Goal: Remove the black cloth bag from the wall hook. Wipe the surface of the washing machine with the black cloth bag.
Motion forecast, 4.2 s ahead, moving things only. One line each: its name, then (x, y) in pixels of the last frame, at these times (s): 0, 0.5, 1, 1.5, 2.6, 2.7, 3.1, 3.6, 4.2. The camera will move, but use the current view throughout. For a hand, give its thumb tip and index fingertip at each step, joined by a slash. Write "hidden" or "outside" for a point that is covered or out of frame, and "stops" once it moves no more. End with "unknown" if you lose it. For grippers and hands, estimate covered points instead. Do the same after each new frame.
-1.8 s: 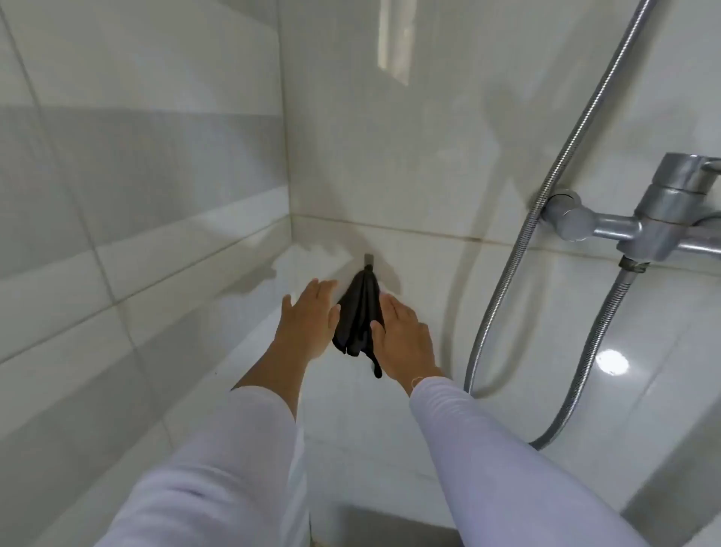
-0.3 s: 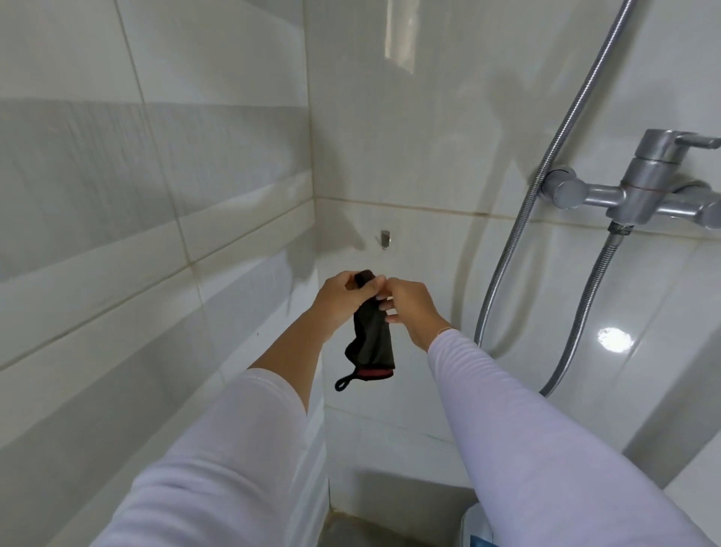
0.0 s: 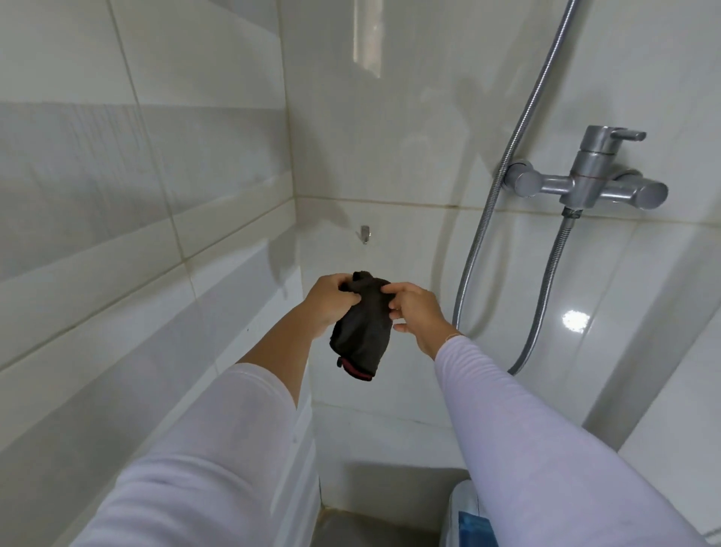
black cloth bag: (363, 325) (425, 347) (547, 445) (542, 478) outside outside (582, 538) (549, 500) (536, 506)
left hand: (355, 298)/(362, 284) (416, 306)/(426, 301) (549, 434)/(522, 402) (532, 464)/(521, 457) (546, 524)/(550, 527) (548, 533)/(559, 542) (526, 542)/outside (504, 546)/(500, 524) outside/(503, 521)
right hand: (393, 303)/(380, 292) (448, 360)/(447, 357) (575, 436)/(574, 411) (560, 478)/(560, 475) (553, 543)/(549, 534) outside/(555, 542) (578, 543)/(590, 524) (558, 514)/(551, 493) (529, 510)/(529, 492)

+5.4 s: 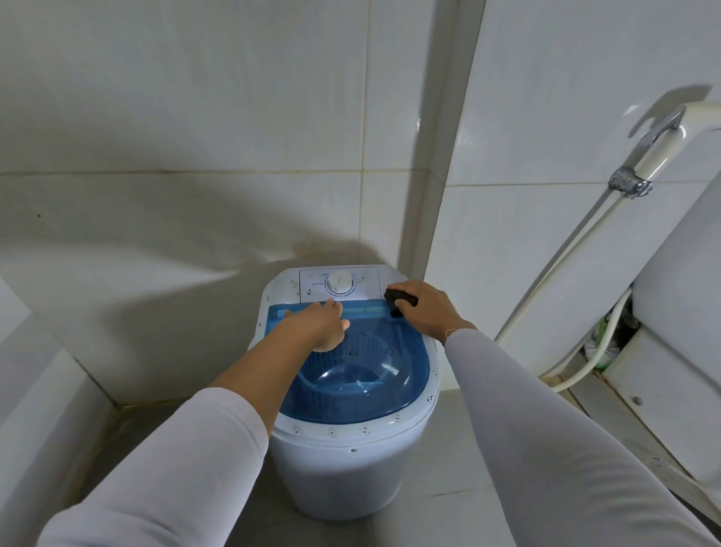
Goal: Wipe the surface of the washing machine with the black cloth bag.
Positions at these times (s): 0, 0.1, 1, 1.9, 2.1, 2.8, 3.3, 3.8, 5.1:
black cloth bag: (400, 300) (406, 305) (427, 324) (427, 354) (425, 376) (377, 442) (378, 420) (334, 434) (290, 306)
left hand: (339, 320)/(332, 299) (341, 320)/(331, 300) (329, 340)/(317, 305) (319, 368)/(311, 318) (319, 368)/(308, 317) (298, 365)/(273, 311) (280, 375)/(258, 315) (281, 376)/(257, 314) (305, 426)/(234, 379)
right hand: (401, 300)/(390, 285) (406, 305)/(397, 289) (431, 322)/(412, 316) (418, 362)/(417, 348) (412, 389)/(419, 360) (382, 463)/(368, 404) (380, 442)/(382, 384) (335, 455)/(341, 396) (309, 320)/(273, 290)

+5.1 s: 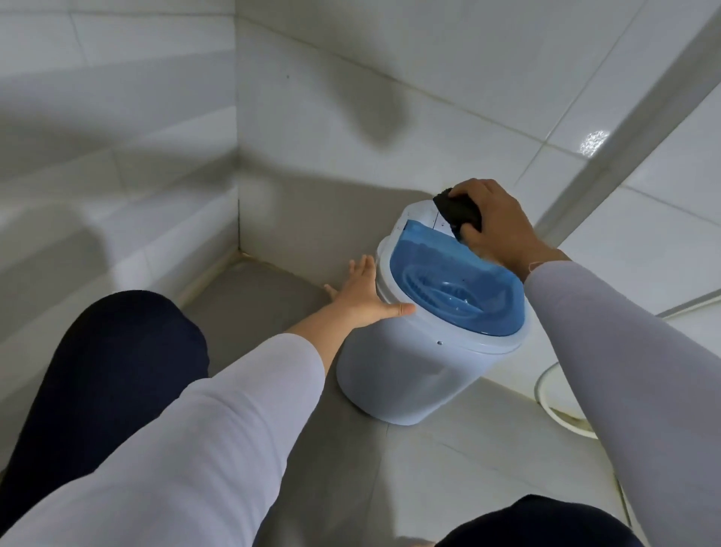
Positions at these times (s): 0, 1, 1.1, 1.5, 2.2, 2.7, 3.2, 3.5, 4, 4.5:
black cloth bag: (457, 211) (390, 276) (388, 268) (388, 239) (405, 226) (408, 215) (423, 198) (444, 205) (462, 196) (442, 212)
left hand: (415, 306)/(371, 253) (419, 308)/(372, 261) (413, 308)/(362, 261) (411, 309)/(357, 261) (406, 271)/(374, 206) (405, 272)/(380, 215) (406, 275)/(383, 216) (406, 275)/(385, 215) (404, 280)/(393, 215) (405, 280)/(398, 215)
right hand: (467, 227)/(452, 194) (392, 285)/(367, 279) (393, 278)/(368, 271) (392, 243)/(373, 242) (404, 236)/(390, 224) (415, 223)/(398, 218) (430, 203)/(415, 197) (451, 205)/(451, 205) (470, 182)/(466, 172) (447, 222)/(438, 205)

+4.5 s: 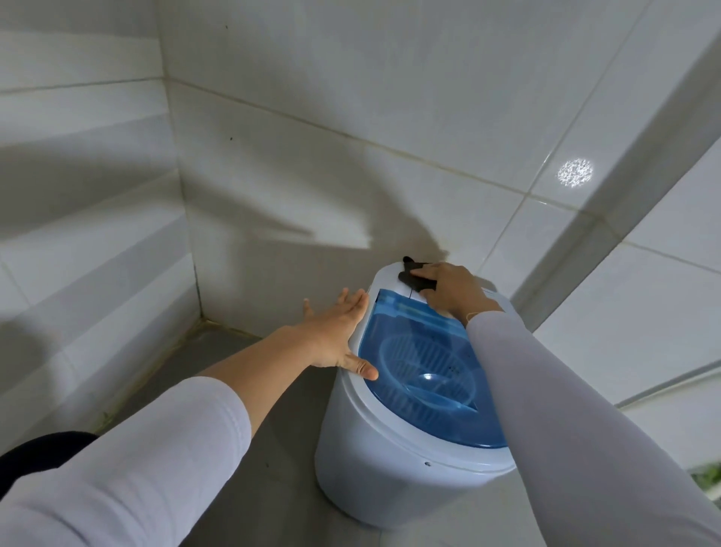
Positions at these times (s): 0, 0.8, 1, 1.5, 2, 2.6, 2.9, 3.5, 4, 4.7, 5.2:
black cloth bag: (418, 276) (487, 260) (454, 260) (460, 278) (497, 301) (496, 292) (453, 287) (452, 293) (368, 301) (444, 321) (500, 344)
left hand: (378, 375)/(366, 288) (377, 375)/(365, 287) (378, 375)/(366, 289) (379, 376)/(366, 292) (381, 380)/(366, 292) (380, 378)/(361, 293) (379, 375)/(359, 294) (379, 370)/(350, 294) (379, 366)/(345, 296) stops
right hand: (425, 288)/(413, 267) (507, 259)/(479, 238) (469, 259)/(443, 244) (470, 269)/(458, 283) (480, 302)/(468, 305) (505, 287)/(483, 274) (459, 287)/(443, 269) (461, 289)/(434, 276) (365, 302)/(363, 281) (434, 320)/(427, 302) (501, 347)/(493, 328)

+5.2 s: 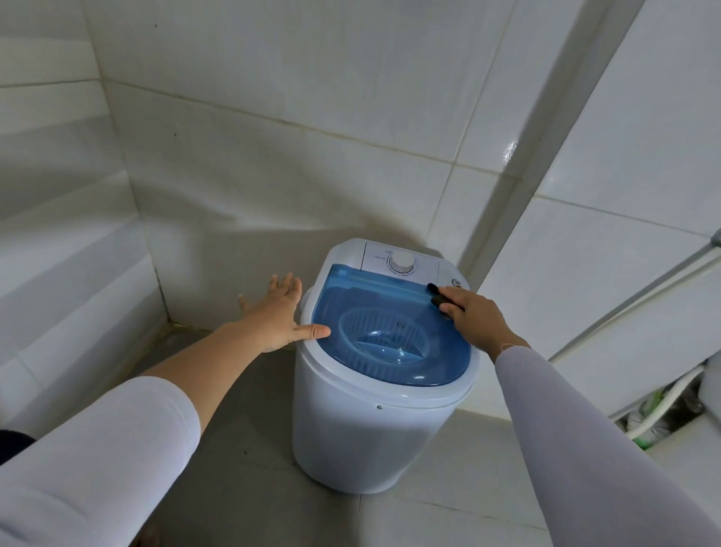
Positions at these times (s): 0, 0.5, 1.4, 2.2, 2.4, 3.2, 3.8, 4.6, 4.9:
black cloth bag: (443, 300) (397, 263) (361, 297) (455, 318) (444, 305) (330, 313) (427, 330) (376, 304) (321, 330)
left hand: (329, 328)/(298, 275) (331, 345)/(287, 289) (335, 346)/(290, 290) (332, 348)/(288, 290) (334, 360)/(289, 303) (338, 362)/(293, 299) (337, 361)/(293, 297) (337, 388)/(291, 321) (338, 388)/(291, 324)
right hand: (443, 302)/(437, 287) (399, 260)/(391, 244) (354, 298)/(350, 276) (446, 319)/(445, 302) (438, 304)/(439, 286) (323, 312)/(324, 290) (424, 334)/(426, 311) (363, 301)/(367, 288) (310, 329)/(314, 314)

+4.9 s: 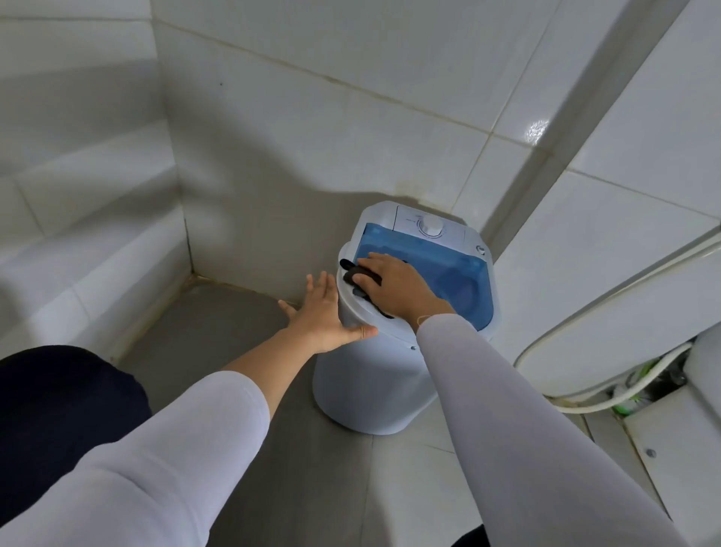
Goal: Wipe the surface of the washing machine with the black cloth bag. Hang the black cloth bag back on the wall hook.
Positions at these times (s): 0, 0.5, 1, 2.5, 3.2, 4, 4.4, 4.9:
black cloth bag: (363, 279) (400, 313) (483, 325) (430, 285) (430, 286) (417, 282) (425, 283) (443, 278)
left hand: (376, 330)/(330, 273) (379, 333)/(332, 273) (383, 312)/(339, 255) (396, 309)/(363, 248) (396, 309)/(364, 248) (398, 308)/(367, 248) (409, 280)/(394, 245) (451, 251)/(452, 252)
right hand: (355, 276)/(355, 265) (391, 312)/(387, 286) (481, 323)/(477, 306) (432, 291)/(420, 289) (426, 294)/(424, 283) (428, 249)/(416, 245) (457, 279)/(455, 291) (472, 244)/(466, 249)

